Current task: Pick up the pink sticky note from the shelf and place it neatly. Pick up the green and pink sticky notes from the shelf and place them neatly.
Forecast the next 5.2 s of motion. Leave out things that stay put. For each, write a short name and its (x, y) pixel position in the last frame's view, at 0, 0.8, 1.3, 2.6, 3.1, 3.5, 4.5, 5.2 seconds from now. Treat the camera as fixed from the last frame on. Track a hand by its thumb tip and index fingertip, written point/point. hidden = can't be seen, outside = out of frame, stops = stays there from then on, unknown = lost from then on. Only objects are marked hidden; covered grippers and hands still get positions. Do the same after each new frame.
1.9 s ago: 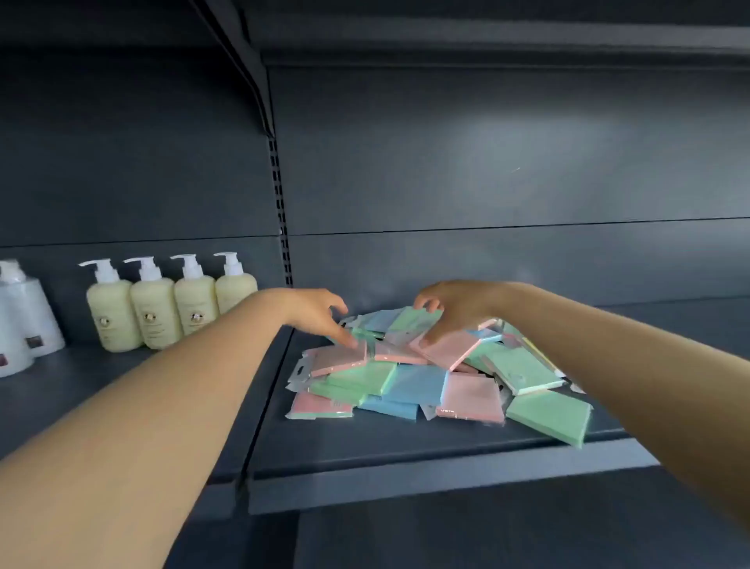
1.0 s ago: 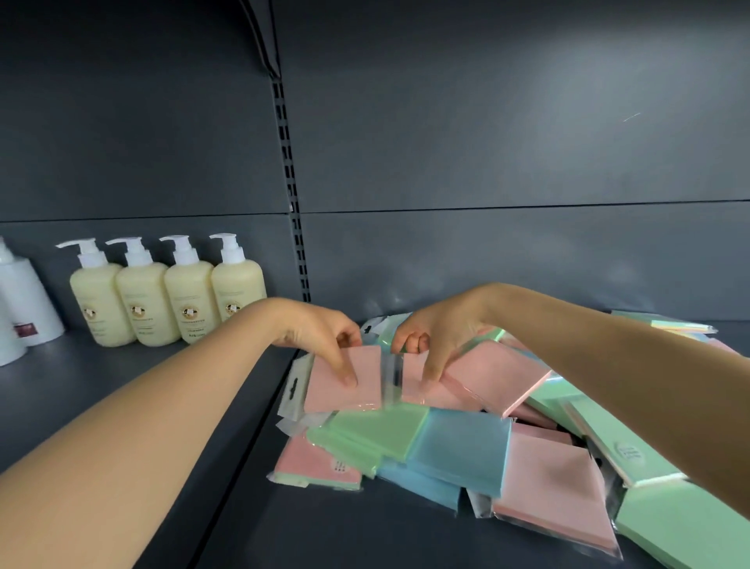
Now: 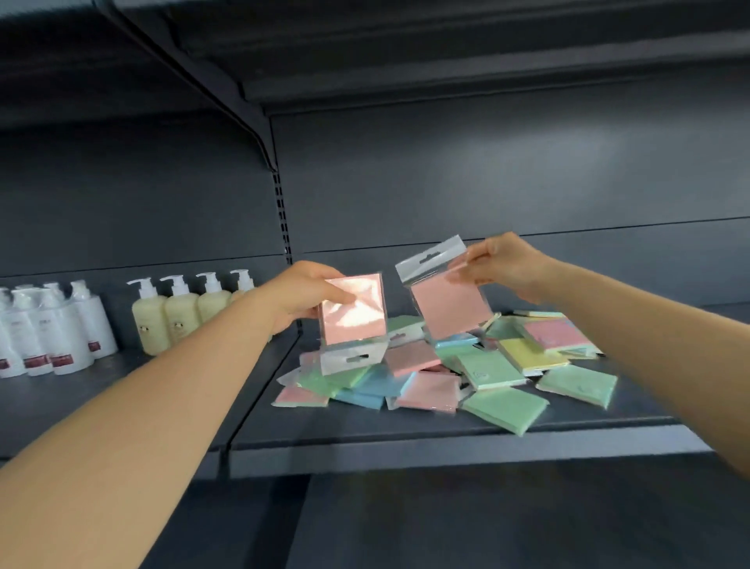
pink sticky note pack: (353, 312) (625, 336) outside outside outside outside outside outside
pink sticky note pack: (449, 298) outside outside outside outside outside hidden hidden
left hand: (353, 303)/(357, 290) (590, 326)/(590, 311) outside outside outside outside outside/(743, 298) (570, 361)/(532, 339)
right hand: (450, 280)/(453, 276) outside outside outside outside outside outside (647, 343)/(619, 313)

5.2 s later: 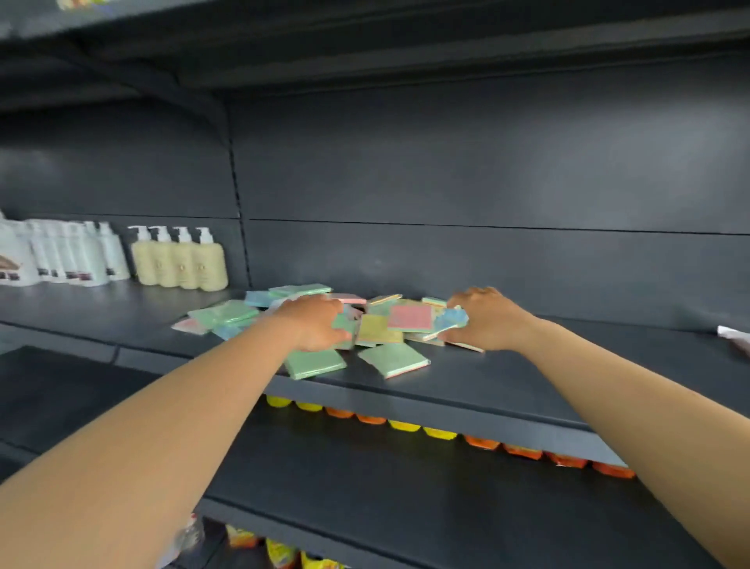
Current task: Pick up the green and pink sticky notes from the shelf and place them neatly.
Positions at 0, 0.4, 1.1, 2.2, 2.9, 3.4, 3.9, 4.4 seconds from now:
green sticky note pack: (229, 312) (229, 312) (231, 316) (212, 293) (412, 308) (622, 344) (687, 326) (704, 333)
pink sticky note pack: hidden (272, 311) (262, 306) (251, 289) (478, 324) (743, 381) outside outside
left hand: (350, 334)/(347, 313) (230, 316)/(229, 298) (230, 319)/(233, 314) (213, 296)/(217, 291) (407, 314)/(410, 301) (607, 349)/(600, 331) (673, 330)/(662, 319) (682, 335)/(685, 331)
right hand: (437, 335)/(445, 307) (308, 314)/(319, 300) (273, 315)/(285, 304) (279, 301)/(277, 294) (510, 334)/(505, 327) outside outside outside

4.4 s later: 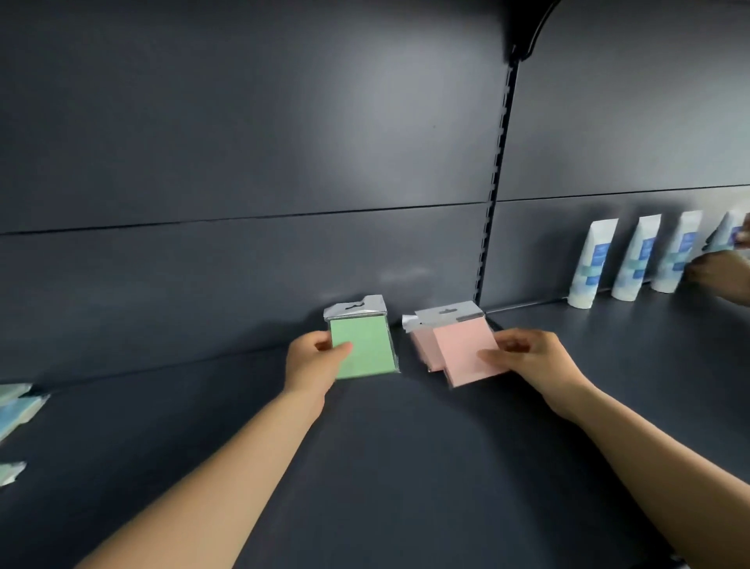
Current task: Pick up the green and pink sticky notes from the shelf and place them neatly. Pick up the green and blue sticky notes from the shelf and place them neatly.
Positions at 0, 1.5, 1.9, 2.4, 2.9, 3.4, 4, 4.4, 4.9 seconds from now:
left hand: (348, 347)/(350, 341) outside unknown
right hand: (479, 357)/(480, 347) outside/(34, 428) unknown

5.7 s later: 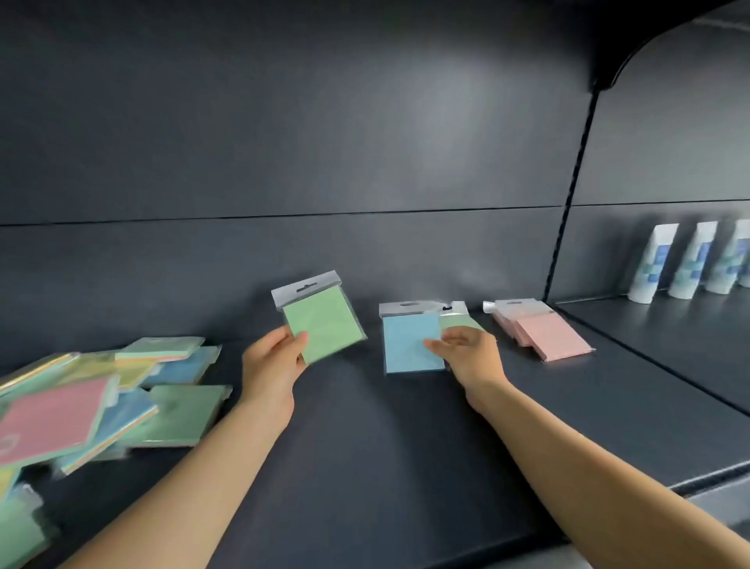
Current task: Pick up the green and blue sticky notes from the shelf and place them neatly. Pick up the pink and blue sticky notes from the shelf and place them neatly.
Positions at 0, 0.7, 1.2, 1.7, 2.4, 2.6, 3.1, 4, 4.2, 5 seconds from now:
green sticky note pack: (322, 321) (371, 333) (476, 331) (474, 342) stops
blue sticky note pack: (412, 340) (382, 350) stops
left hand: (306, 339)/(309, 329) (351, 345)/(359, 327) (460, 339)/(465, 342) (457, 343)/(455, 356) (238, 428)/(219, 388) outside unknown
right hand: (422, 339)/(437, 338) (422, 316)/(419, 326) (495, 336)/(492, 327) (491, 342)/(487, 334) (361, 399)/(373, 354) (112, 526)/(169, 429) unknown

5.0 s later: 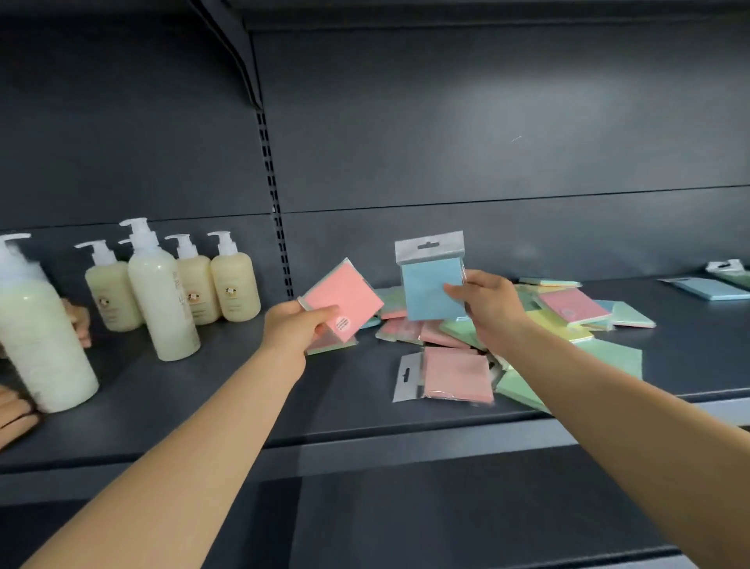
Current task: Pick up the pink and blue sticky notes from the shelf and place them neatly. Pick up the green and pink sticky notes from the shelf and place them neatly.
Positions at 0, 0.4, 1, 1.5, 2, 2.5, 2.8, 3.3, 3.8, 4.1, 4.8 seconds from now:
pink-topped multicolor sticky note pad: (343, 300) (528, 281) (706, 312) (640, 294) (637, 299) (658, 300) stops
blue sticky note pack: (432, 285) (663, 272) outside outside (728, 291) (731, 293) (724, 289) stops
left hand: (339, 313)/(331, 304) (533, 289)/(532, 285) (724, 300)/(708, 295) (640, 288)/(654, 294) (634, 294)/(648, 298) (662, 295)/(676, 295) (676, 294)/(642, 287) (534, 303)/(498, 296) (398, 293)/(388, 301) (413, 287)/(391, 300) (404, 311)/(388, 292)
right hand: (443, 292)/(440, 285) (676, 280)/(676, 271) outside outside (742, 291)/outside (749, 288)/(749, 285) outside/(741, 265) (657, 292)/(635, 257) (496, 299)/(495, 277) (470, 288)/(479, 285) (458, 299)/(470, 305)

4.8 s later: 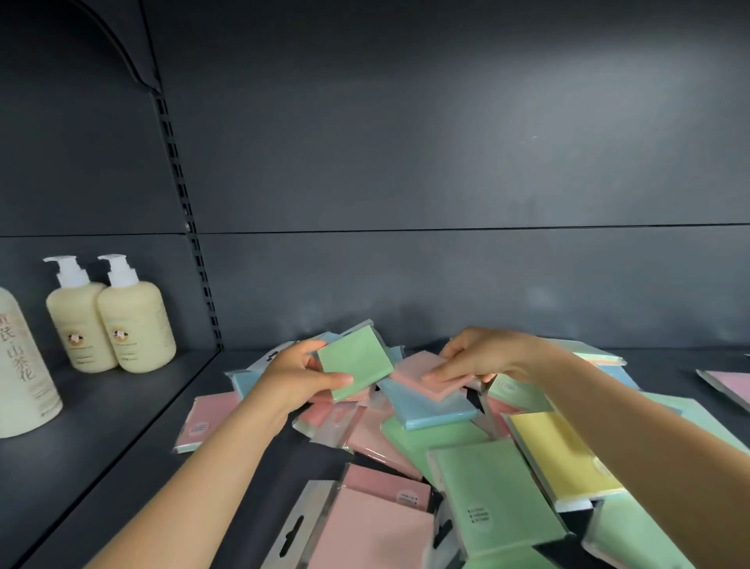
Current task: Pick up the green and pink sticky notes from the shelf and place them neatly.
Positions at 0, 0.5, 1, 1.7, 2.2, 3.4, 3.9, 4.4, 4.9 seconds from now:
green sticky note pack: (354, 361) (356, 356) (345, 347) (389, 316) (698, 451) outside outside outside outside
pink sticky note pack: (429, 374) (431, 362) (444, 347) (540, 307) outside outside outside outside outside
left hand: (348, 384)/(336, 348) (342, 385)/(337, 350) (336, 372)/(335, 354) (385, 349)/(378, 328) (660, 483)/(665, 464) outside outside outside outside
right hand: (420, 381)/(448, 381) (432, 373)/(430, 349) (444, 348)/(447, 317) (537, 318)/(539, 280) outside outside outside outside outside

